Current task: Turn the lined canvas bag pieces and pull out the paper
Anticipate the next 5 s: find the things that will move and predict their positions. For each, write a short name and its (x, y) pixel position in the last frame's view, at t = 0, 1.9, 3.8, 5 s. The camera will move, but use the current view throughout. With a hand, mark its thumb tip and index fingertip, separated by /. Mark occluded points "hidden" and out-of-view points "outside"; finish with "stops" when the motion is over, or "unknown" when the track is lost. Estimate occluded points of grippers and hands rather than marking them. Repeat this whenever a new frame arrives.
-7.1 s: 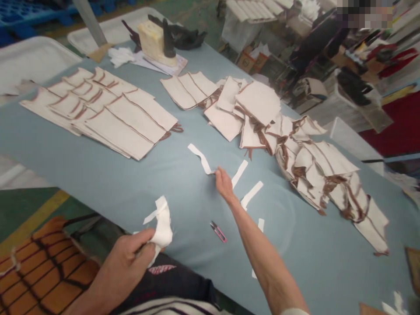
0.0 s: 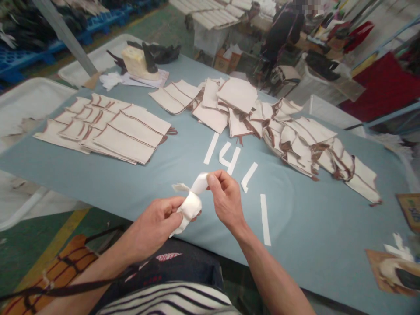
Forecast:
bundle of white strips: (189, 208) (149, 181) (150, 195) hidden
white strip: (199, 183) (198, 137) (195, 145) (195, 145)
left hand: (190, 217)/(196, 222) (148, 184)/(155, 187) (151, 181)/(162, 191) unknown
right hand: (207, 174)/(206, 185) (187, 139)/(189, 138) (159, 184)/(157, 189) (202, 95)/(207, 97)

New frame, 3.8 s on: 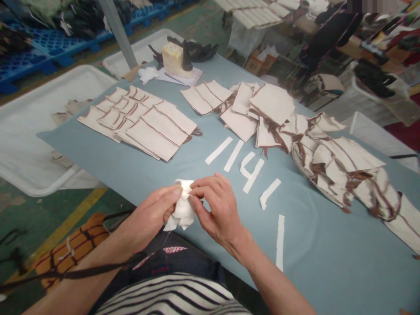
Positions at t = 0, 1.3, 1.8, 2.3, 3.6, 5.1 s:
bundle of white strips: (183, 205) hidden hidden hidden (185, 195) (226, 255)
white strip: hidden (229, 131) (227, 119) (205, 141) stops
right hand: (192, 194)/(190, 199) (238, 100)/(243, 102) (226, 109)/(228, 111) (194, 140)/(196, 139) (189, 196)/(188, 190) (309, 194)/(293, 197)

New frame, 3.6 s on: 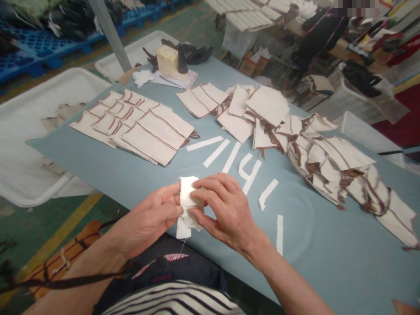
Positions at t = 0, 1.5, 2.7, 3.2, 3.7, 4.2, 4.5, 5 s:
bundle of white strips: (188, 205) (230, 261) hidden hidden (232, 215) (282, 232) (296, 258) (285, 264)
white strip: hidden (258, 221) (289, 157) (262, 170) (262, 179) stops
left hand: (194, 212)/(207, 190) (214, 283)/(202, 295) unknown
right hand: (191, 205)/(191, 199) (308, 196)/(292, 199) (315, 143)/(304, 146) (271, 162)/(272, 161) (279, 162)/(270, 165) (299, 229)/(304, 224) (293, 257)/(298, 255) (287, 260)/(285, 271)

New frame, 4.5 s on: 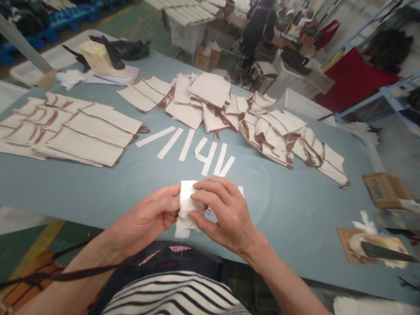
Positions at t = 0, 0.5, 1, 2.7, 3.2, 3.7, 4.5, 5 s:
bundle of white strips: (188, 206) (181, 214) (190, 217) hidden hidden (227, 197) (236, 216) (227, 235)
twisted white strip: hidden hidden hidden (260, 148) (246, 159) (250, 167) stops
left hand: (191, 201)/(199, 196) (188, 226)/(193, 208) (194, 230)/(199, 218) unknown
right hand: (192, 207)/(190, 202) (188, 212)/(183, 221) (198, 205)/(197, 215) (272, 128)/(273, 128) (250, 156)/(247, 156) (266, 158)/(265, 157) (247, 214)/(247, 205) (229, 228)/(224, 230)

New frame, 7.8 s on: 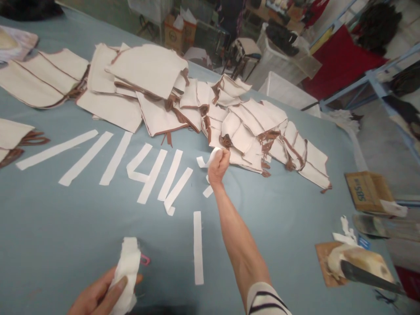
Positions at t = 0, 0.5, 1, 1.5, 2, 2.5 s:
bundle of white strips: hidden hidden (101, 300) outside hidden hidden
white strip: (213, 157) (199, 170) (198, 181) (189, 198) stops
right hand: (222, 150)/(217, 154) (205, 175)/(202, 177) (186, 202)/(189, 197) (200, 205)/(195, 196) unknown

